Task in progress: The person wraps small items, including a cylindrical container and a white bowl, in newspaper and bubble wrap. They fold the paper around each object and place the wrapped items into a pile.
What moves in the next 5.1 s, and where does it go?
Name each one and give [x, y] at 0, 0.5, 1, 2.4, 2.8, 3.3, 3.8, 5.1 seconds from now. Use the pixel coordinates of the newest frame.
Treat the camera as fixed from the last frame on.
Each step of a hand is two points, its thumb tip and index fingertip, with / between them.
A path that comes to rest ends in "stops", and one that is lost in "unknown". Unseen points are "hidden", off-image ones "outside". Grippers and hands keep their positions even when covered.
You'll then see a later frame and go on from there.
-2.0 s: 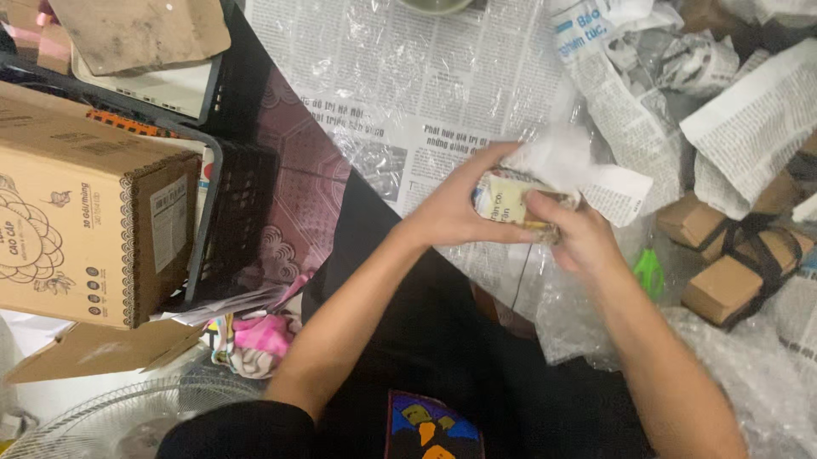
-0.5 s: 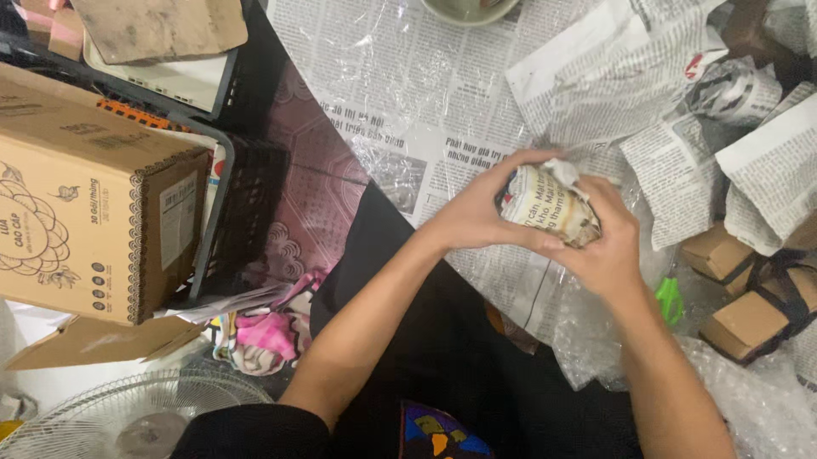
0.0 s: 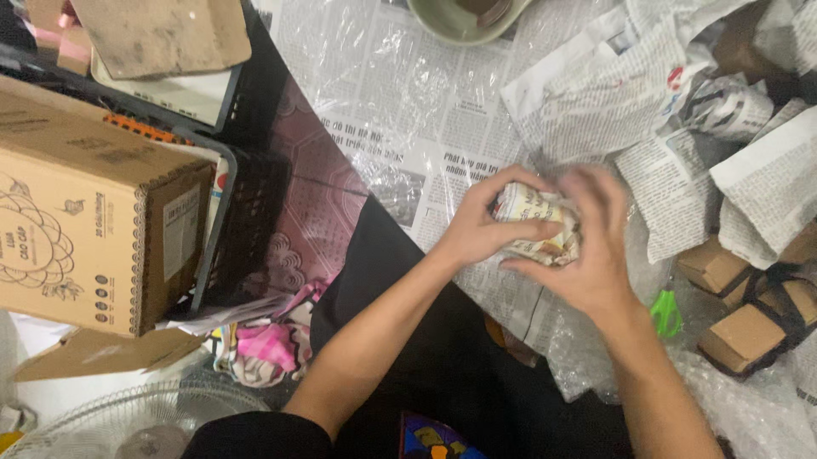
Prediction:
newspaper-wrapped cylindrical container: [536, 223] [499, 247] [478, 277] [512, 310] [521, 318] hidden hidden hidden
left hand: [548, 231]/[546, 194] [497, 227]/[496, 202] [480, 315]/[460, 245] [485, 272]/[508, 262] [499, 281]/[497, 234] [579, 381]/[611, 321] [577, 379]/[611, 345] [506, 185]/[522, 124]
right hand: [508, 266]/[567, 181] [486, 288]/[517, 225] [493, 302]/[493, 251] [520, 318]/[514, 236] [522, 338]/[503, 262] [607, 190]/[600, 131] [595, 126]/[593, 79] [553, 236]/[545, 189]

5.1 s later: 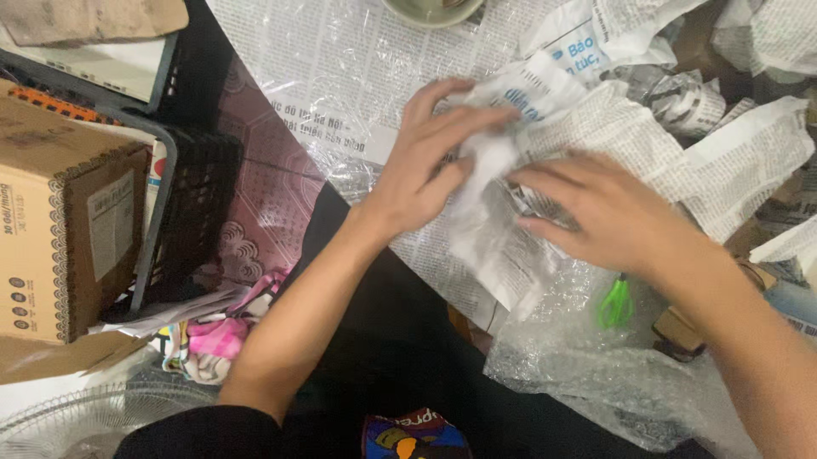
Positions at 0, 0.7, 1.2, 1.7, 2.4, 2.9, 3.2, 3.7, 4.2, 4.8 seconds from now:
small white bowl with blue rim: hidden hidden hidden hidden [561, 152] [464, 206] [442, 222] [434, 215] [441, 234] [431, 238]
newspaper sheet with blue headline and dark photo: [504, 191] [489, 205] [485, 205] [474, 202] [472, 240] [432, 230] [438, 213] [448, 215] [454, 225] [443, 238]
left hand: [475, 171]/[492, 105] [431, 189]/[442, 140] [417, 186]/[437, 152] [406, 196]/[425, 155] [432, 226]/[431, 189] [393, 218]/[377, 156] [361, 191]/[341, 132] [393, 214]/[391, 171] [425, 213]/[407, 199] [429, 234]/[438, 193]

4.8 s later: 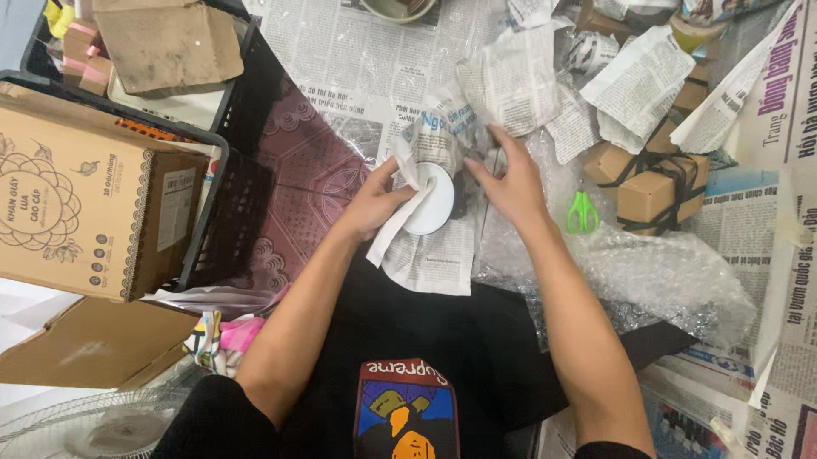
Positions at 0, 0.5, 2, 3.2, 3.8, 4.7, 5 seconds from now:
small white bowl with blue rim: [424, 198] [407, 198] [484, 166] [478, 163] [493, 160] [495, 161] [498, 150]
newspaper sheet with blue headline and dark photo: [434, 198] [425, 209] [484, 188] [474, 179] [485, 178] [495, 163] [505, 154]
left hand: [422, 191]/[425, 160] [399, 191]/[413, 170] [464, 152]/[481, 130] [466, 150]/[469, 127] [473, 154]/[465, 138] [485, 200]/[497, 160] [500, 185]/[485, 157]
right hand: [471, 161]/[491, 128] [494, 174]/[502, 128] [490, 156]/[498, 107] [480, 154]/[501, 103] [494, 153]/[493, 135] [514, 147]/[503, 132] [514, 137]/[517, 121]

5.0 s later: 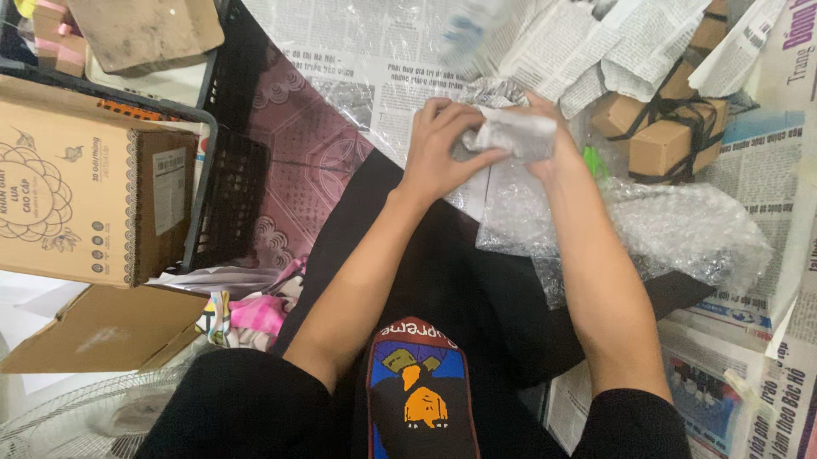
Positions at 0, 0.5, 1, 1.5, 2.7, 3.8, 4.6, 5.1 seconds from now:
small white bowl with blue rim: [495, 121] [481, 133] [469, 118] [467, 131] [439, 97] [316, 46] [373, 62] [467, 115]
newspaper sheet with blue headline and dark photo: [503, 125] [481, 131] [469, 118] [467, 131] [439, 97] [316, 46] [373, 62] [467, 115]
newspaper sheet with red logo: [549, 45] [549, 45] [549, 45] [549, 45] [533, 66] [482, 106] [472, 128] [497, 130]
left hand: [498, 157]/[481, 128] [483, 139]/[463, 105] [464, 126]/[464, 107] [460, 114]/[465, 106] [426, 83]/[442, 68] [294, 41]/[310, 6] [367, 36]/[393, 12] [479, 98]/[482, 90]
right hand: [512, 107]/[514, 90] [495, 125]/[486, 104] [485, 122]/[481, 85] [474, 125]/[477, 105] [533, 101]/[590, 54] [482, 155]/[478, 164] [486, 166]/[464, 173] [471, 209]/[443, 200]

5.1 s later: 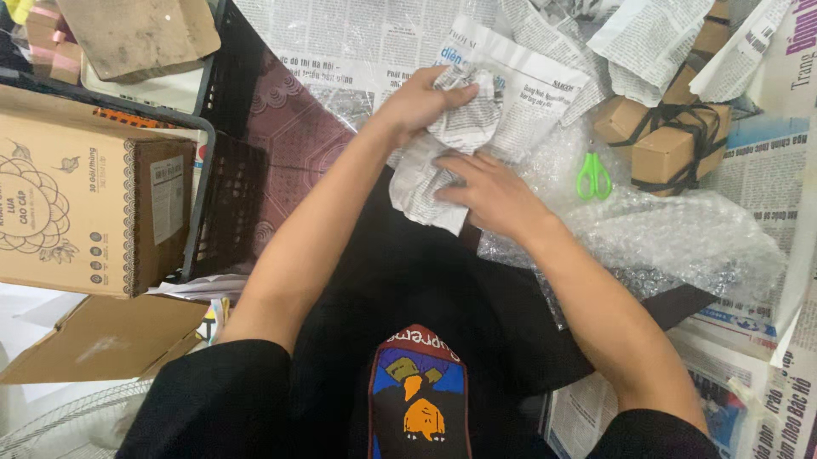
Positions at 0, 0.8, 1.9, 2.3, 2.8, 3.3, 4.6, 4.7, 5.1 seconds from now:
small white bowl with blue rim: [463, 110] [457, 142] [439, 177] [448, 166] [439, 120] [471, 138] [485, 143] stops
newspaper sheet with blue headline and dark photo: [463, 110] [457, 142] hidden hidden hidden hidden hidden hidden hidden
newspaper sheet with red logo: [492, 128] [483, 145] [451, 169] [457, 173] [481, 91] [486, 128] [486, 140] stops
left hand: [475, 92]/[478, 83] [463, 145]/[462, 129] [428, 168]/[442, 156] [434, 159]/[443, 130] [431, 118]/[424, 89] [461, 129]/[462, 95] [454, 111]/[471, 126] [452, 103]/[468, 122] [455, 101]/[471, 134]
right hand: [469, 206]/[440, 197] [469, 142]/[481, 128] [465, 174]/[456, 153] [466, 156]/[465, 131] [527, 111]/[549, 86] [491, 119]/[500, 91] [516, 111]/[503, 132] [506, 110]/[499, 125] [489, 111]/[504, 145]

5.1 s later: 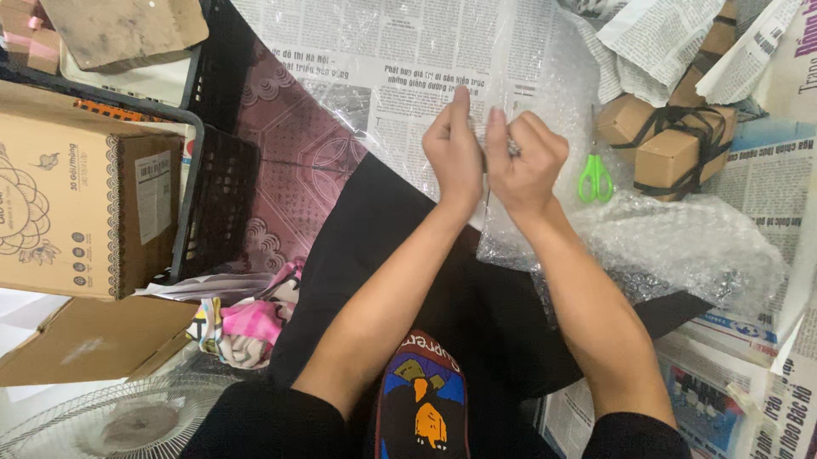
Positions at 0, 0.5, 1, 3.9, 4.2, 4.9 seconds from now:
small white bowl with blue rim: [488, 143] [480, 135] [502, 117] hidden hidden hidden
newspaper sheet with red logo: [488, 143] [480, 135] [502, 117] hidden hidden hidden
long newspaper strip with blue lettering: [562, 55] [562, 55] hidden [536, 4] [571, 14] [599, 31]
folded triangular newspaper piece: [746, 54] [746, 54] [746, 54] [746, 54] [746, 54] [769, 50]
left hand: [460, 97]/[475, 132] [453, 104]/[470, 98] [464, 90]/[511, 84] unknown
right hand: [496, 109]/[510, 144] [507, 107]/[507, 133] [536, 69]/[538, 108] [581, 94]/[580, 67] [579, 117]/[575, 67] [756, 87]/[778, 48]

